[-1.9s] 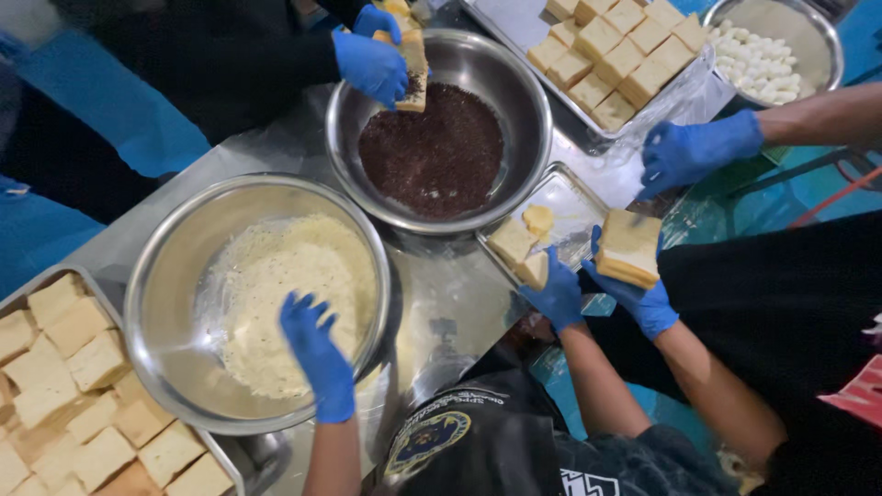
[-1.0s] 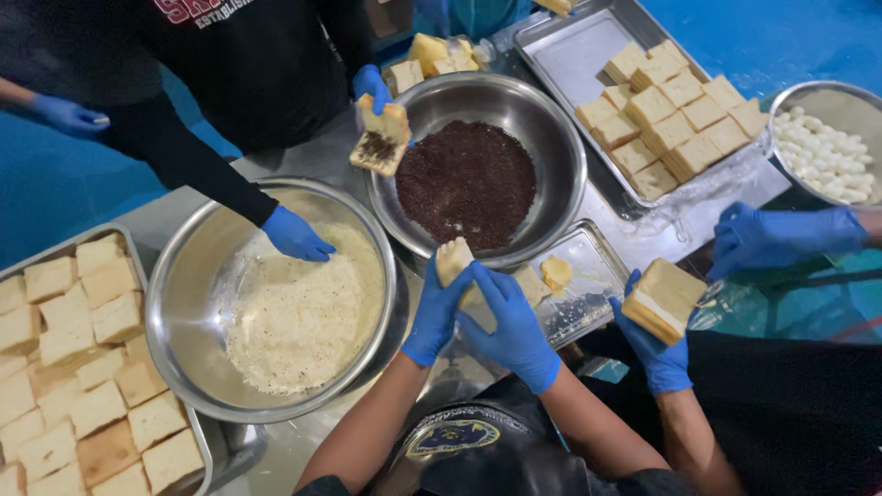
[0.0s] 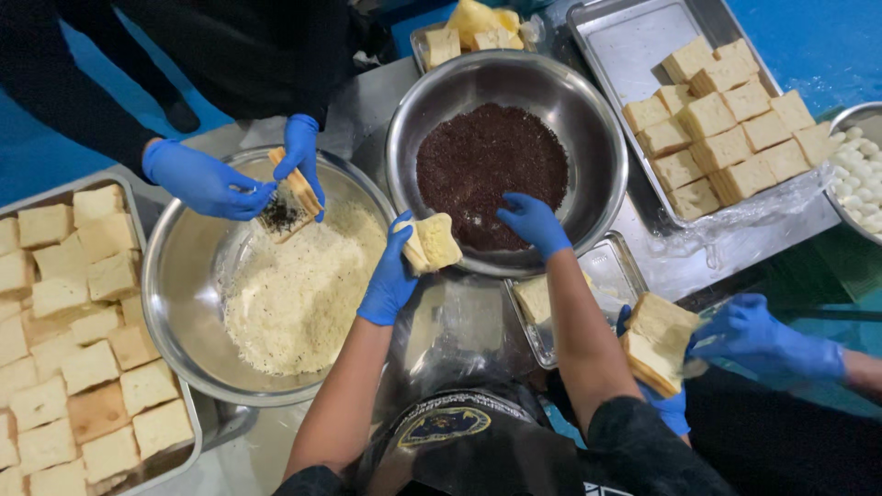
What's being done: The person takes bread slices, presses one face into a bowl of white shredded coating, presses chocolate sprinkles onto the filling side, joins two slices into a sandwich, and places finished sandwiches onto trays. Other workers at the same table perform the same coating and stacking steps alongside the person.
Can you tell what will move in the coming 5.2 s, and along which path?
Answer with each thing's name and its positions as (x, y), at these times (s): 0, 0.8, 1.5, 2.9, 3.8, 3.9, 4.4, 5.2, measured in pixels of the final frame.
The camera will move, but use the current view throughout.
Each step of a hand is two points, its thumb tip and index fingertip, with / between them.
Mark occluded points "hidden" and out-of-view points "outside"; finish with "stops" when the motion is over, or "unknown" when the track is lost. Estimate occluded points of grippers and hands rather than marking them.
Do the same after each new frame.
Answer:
split bread sandwich: (431, 244) (436, 221) (458, 222) (459, 209) (274, 258) (249, 279) (206, 331) (261, 322)
left hand: (404, 229)/(412, 214) (419, 225)/(421, 197) (447, 214)/(442, 191) (446, 207)/(439, 186) (273, 266)/(260, 237) (253, 282)/(237, 254) (220, 326)/(207, 297) (272, 311)/(262, 288)
right hand: (493, 212)/(500, 193) (479, 242)/(471, 242) (469, 196)/(460, 195) (482, 198)/(475, 189) (371, 307)/(357, 292) (347, 334)/(323, 317) (325, 326)/(313, 305) (283, 291)/(277, 278)

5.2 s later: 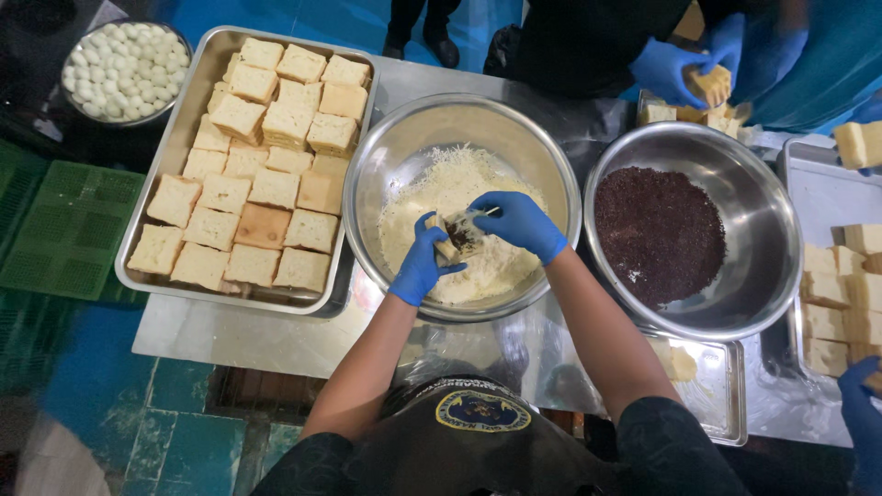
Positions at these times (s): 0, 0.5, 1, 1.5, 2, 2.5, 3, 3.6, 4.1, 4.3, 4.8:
split bread sandwich: (453, 237) (451, 239) (455, 237) (429, 233) (255, 132) (180, 142) (198, 148) (251, 112) stops
split bread sandwich: hidden hidden hidden hidden hidden hidden hidden (645, 407) (654, 398) (649, 413) (609, 340)
left hand: (441, 235)/(434, 213) (443, 234)/(438, 210) (450, 245)/(440, 221) (410, 214)/(403, 211) (213, 273)/(206, 260) (154, 317)/(160, 299) (133, 306)/(157, 282) (349, 232)/(356, 255) (516, 311)/(524, 327) (559, 326)/(562, 342) (595, 334)/(588, 307)
right hand: (478, 223)/(474, 211) (470, 233)/(464, 222) (497, 213)/(494, 188) (438, 242)/(444, 214) (253, 131)/(258, 119) (161, 133)/(184, 137) (202, 164)/(235, 164) (552, 340)/(557, 337) (615, 391)/(682, 399) (615, 402)/(661, 405) (571, 365)/(624, 348)

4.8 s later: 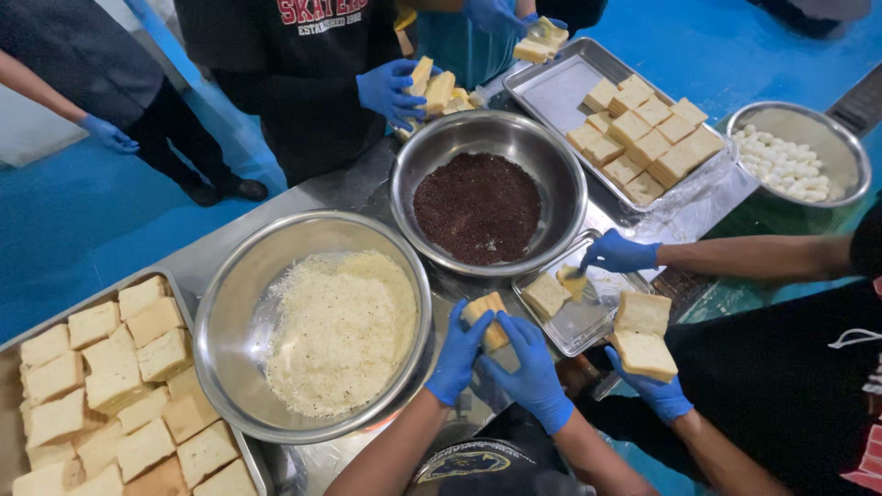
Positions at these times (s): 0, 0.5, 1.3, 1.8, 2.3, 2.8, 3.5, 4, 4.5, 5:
split bread sandwich: (487, 321) (456, 304) (423, 272) (447, 243) (461, 213) (461, 211) (460, 210) (453, 210) (469, 214) (462, 215)
left hand: (489, 318)/(475, 300) (436, 303)/(442, 285) (397, 285)/(403, 265) (425, 242)/(424, 234) (444, 206)/(438, 198) (443, 202)/(442, 198) (443, 203)/(438, 198) (436, 203)/(432, 197) (450, 206)/(449, 199) (446, 205)/(443, 201)
right hand: (491, 357)/(507, 313) (486, 313)/(485, 291) (460, 265)/(451, 255) (485, 235)/(479, 237) (468, 199)/(460, 199) (469, 201)/(461, 203) (468, 199)/(461, 199) (492, 274)/(481, 265) (479, 202)/(476, 201) (474, 215)/(467, 215)

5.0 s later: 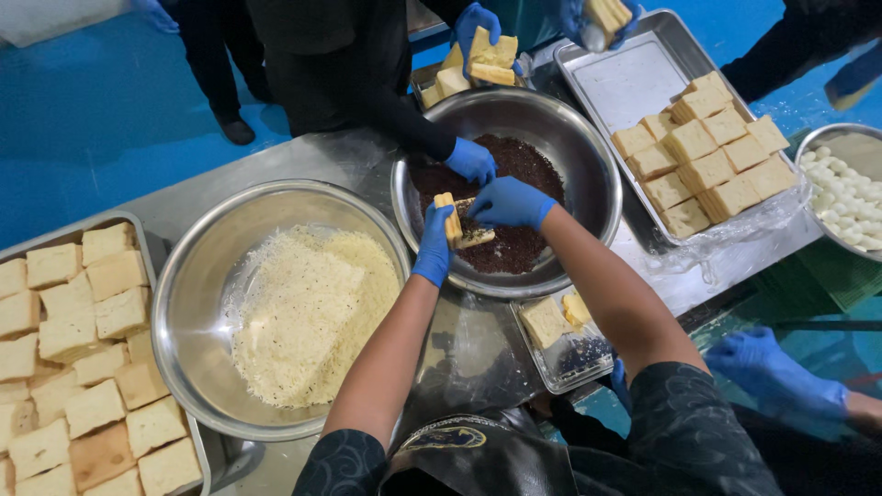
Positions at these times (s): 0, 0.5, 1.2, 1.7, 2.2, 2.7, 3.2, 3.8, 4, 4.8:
split bread sandwich: (463, 222) (393, 227) (260, 283) (246, 322) (285, 310) (291, 311) (291, 311) (288, 330) (264, 345) (7, 396)
left hand: (449, 202)/(448, 193) (361, 213)/(376, 202) (220, 283)/(235, 272) (211, 319)/(218, 311) (249, 305)/(260, 289) (254, 305)/(266, 290) (254, 306)/(273, 295) (260, 325)/(256, 305) (237, 341)/(231, 334) outside
right hand: (478, 219)/(471, 216) (485, 233)/(481, 217) (310, 360)/(295, 349) (315, 325)/(309, 313) (276, 294)/(266, 285) (283, 304)/(270, 302) (286, 312)/(277, 310) (306, 307)/(303, 301) (276, 355)/(272, 320) (0, 391)/outside

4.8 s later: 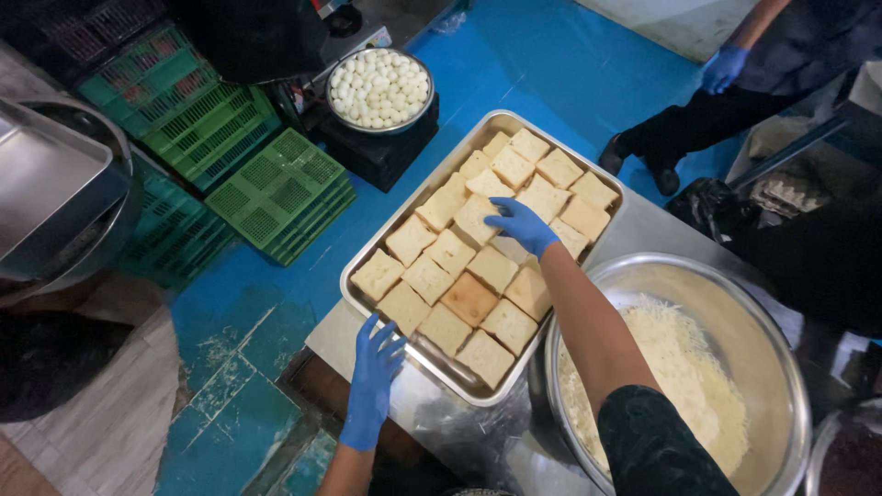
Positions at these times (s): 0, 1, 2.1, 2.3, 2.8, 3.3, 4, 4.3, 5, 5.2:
left hand: (375, 340)/(375, 315) (407, 342)/(417, 319) outside outside outside outside outside outside outside/(833, 482) outside/(838, 484)
right hand: (484, 216)/(487, 195) (488, 226)/(498, 209) outside outside outside outside outside outside outside outside

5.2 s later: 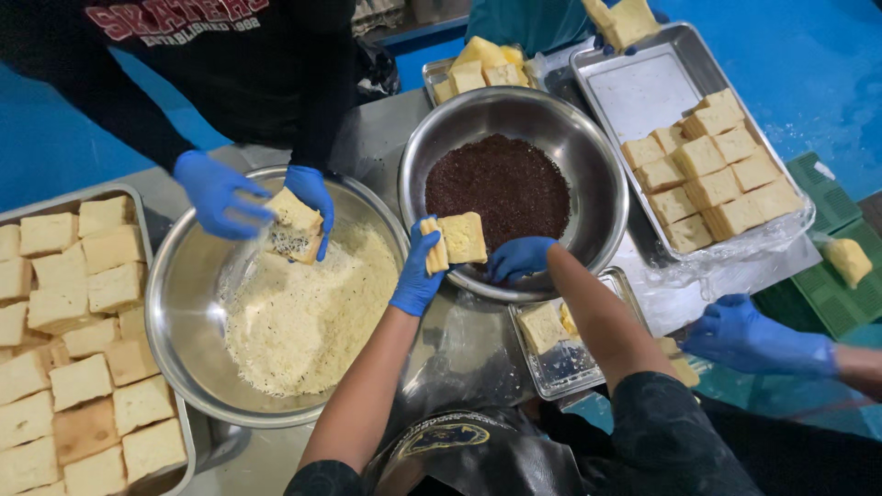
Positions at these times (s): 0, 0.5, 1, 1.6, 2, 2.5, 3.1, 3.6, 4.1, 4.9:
split bread sandwich: (453, 241) (474, 230) (472, 227) (470, 225) (464, 224) (466, 226) (476, 227) (454, 228) (312, 243) (273, 294)
left hand: (434, 236)/(432, 219) (464, 219)/(454, 203) (461, 213)/(453, 200) (455, 212)/(449, 200) (450, 215)/(443, 202) (458, 208)/(451, 199) (463, 214)/(455, 203) (435, 216)/(433, 205) (278, 239)/(281, 228) (240, 298)/(242, 277)
right hand: (491, 282)/(484, 282) (488, 206)/(483, 204) (483, 204)/(474, 201) (481, 211)/(472, 207) (506, 279)/(501, 260) (495, 231)/(488, 224) (488, 207)/(481, 204) (526, 210)/(518, 192) (346, 346)/(329, 329) (342, 343)/(333, 343)

